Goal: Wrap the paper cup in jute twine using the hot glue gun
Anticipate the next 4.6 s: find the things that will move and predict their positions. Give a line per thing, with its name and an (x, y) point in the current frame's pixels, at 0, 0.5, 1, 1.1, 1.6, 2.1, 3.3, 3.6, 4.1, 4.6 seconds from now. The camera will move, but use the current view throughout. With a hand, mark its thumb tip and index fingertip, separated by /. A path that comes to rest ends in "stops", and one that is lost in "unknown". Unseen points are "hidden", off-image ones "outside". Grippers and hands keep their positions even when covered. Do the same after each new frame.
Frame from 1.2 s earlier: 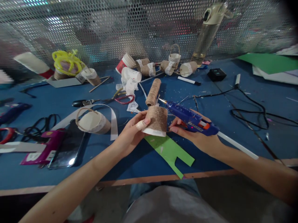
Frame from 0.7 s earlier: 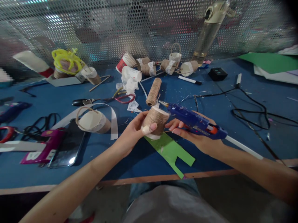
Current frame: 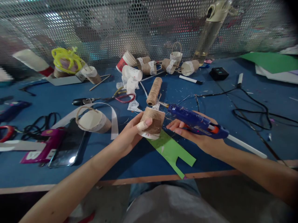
twine-wrapped paper cup: (153, 123) (147, 117) (144, 114) (145, 114) (145, 114) (143, 113) (145, 114) (143, 113) (142, 113) (148, 115)
blue hot glue gun: (197, 122) (197, 130) (194, 143) (193, 144) (189, 145) (188, 142) (189, 144) (190, 142) (186, 135) (203, 123)
left hand: (152, 117)/(157, 113) (143, 113)/(150, 108) (139, 113)/(145, 104) (141, 114)/(145, 105) (148, 118)/(143, 104) (145, 115)/(141, 103) (140, 115)/(144, 105) (137, 113)/(141, 106) (138, 111)/(141, 107) (144, 113)/(148, 109)
right hand: (174, 130)/(177, 130) (175, 138)/(182, 134) (180, 144)/(188, 143) (181, 143)/(189, 142) (184, 140)/(188, 142) (183, 139)/(190, 140) (185, 141)/(190, 141) (184, 140)/(192, 140) (182, 137)/(191, 137) (178, 132)/(187, 127)

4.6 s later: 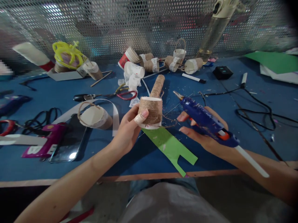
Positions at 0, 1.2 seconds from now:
twine-wrapped paper cup: (150, 113) (157, 117)
blue hot glue gun: (207, 122) (194, 116)
left hand: (147, 110)/(151, 106) (154, 117)/(156, 109)
right hand: (180, 130)/(191, 125) (173, 126)/(184, 124)

